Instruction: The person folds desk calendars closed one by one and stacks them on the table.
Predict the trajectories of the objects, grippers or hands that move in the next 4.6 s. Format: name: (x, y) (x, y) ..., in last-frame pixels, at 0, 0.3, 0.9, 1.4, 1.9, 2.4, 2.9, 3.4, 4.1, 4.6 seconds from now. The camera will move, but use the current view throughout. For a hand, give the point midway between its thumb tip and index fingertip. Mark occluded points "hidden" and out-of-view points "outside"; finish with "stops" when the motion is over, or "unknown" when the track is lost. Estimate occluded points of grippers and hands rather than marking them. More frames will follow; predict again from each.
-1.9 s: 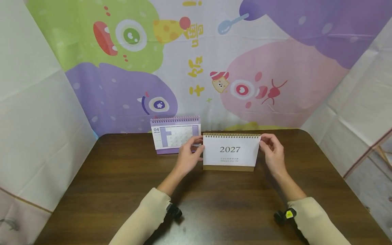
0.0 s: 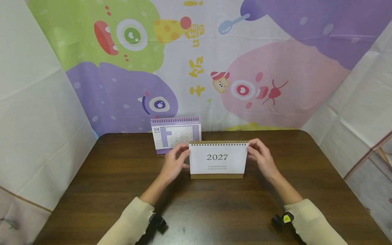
white 2027 desk calendar: (217, 160) (214, 161) (214, 161) (214, 161) (214, 163) (215, 165) (214, 169) (214, 175) (214, 179) (214, 179)
left hand: (189, 148) (186, 149) (183, 148) (185, 152) (185, 152) (185, 152) (185, 154) (185, 158) (186, 164) (186, 166)
right hand: (243, 145) (240, 146) (243, 146) (239, 149) (239, 149) (237, 148) (235, 150) (233, 153) (230, 159) (229, 160)

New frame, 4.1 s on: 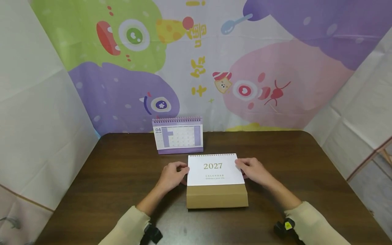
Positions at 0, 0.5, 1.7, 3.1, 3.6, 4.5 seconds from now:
left hand: (188, 164) (188, 166) (198, 165) (205, 178) unknown
right hand: (231, 160) (231, 161) (221, 162) unknown

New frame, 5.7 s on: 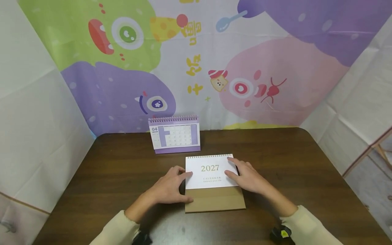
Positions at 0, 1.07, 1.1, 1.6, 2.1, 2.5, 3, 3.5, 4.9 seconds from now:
white 2027 desk calendar: (213, 182) (214, 179) (214, 179) (219, 176) (230, 173) (238, 170) (249, 167) (259, 166) (269, 163)
left hand: (191, 182) (192, 174) (192, 174) (199, 172) (210, 168) (218, 164) (228, 160) (238, 158) (250, 156)
right hand: (222, 162) (223, 163) (223, 163) (227, 162) (233, 160) (240, 157) (250, 154) (259, 150) (267, 148)

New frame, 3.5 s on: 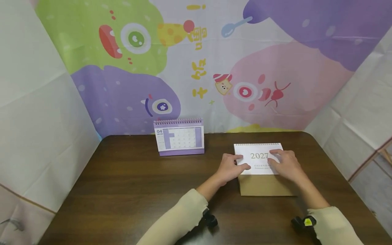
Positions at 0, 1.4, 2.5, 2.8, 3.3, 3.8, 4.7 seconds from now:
white 2027 desk calendar: (263, 169) (273, 166) stops
left hand: (242, 161) (254, 159) (250, 161) (246, 160) (235, 158) (224, 156) (201, 151)
right hand: (263, 154) (271, 151) (270, 153) (270, 151) (259, 149) (250, 146) (236, 139)

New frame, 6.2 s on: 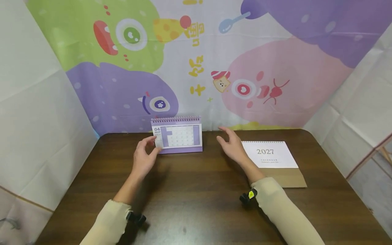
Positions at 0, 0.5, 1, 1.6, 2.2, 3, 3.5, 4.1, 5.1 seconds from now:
right hand: (215, 131) (210, 128) (202, 127) (199, 129) (198, 131) (198, 137) (198, 141) (201, 136) (201, 139)

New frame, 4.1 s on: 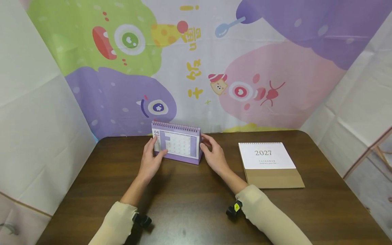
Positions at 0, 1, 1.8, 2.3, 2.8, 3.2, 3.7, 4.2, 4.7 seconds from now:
left hand: (161, 141) (162, 140) (163, 137) (164, 137) (165, 135) (169, 135) (176, 136) stops
right hand: (199, 138) (199, 141) (198, 150) (196, 153) (198, 152) (199, 155) (198, 155) (199, 154) (200, 150)

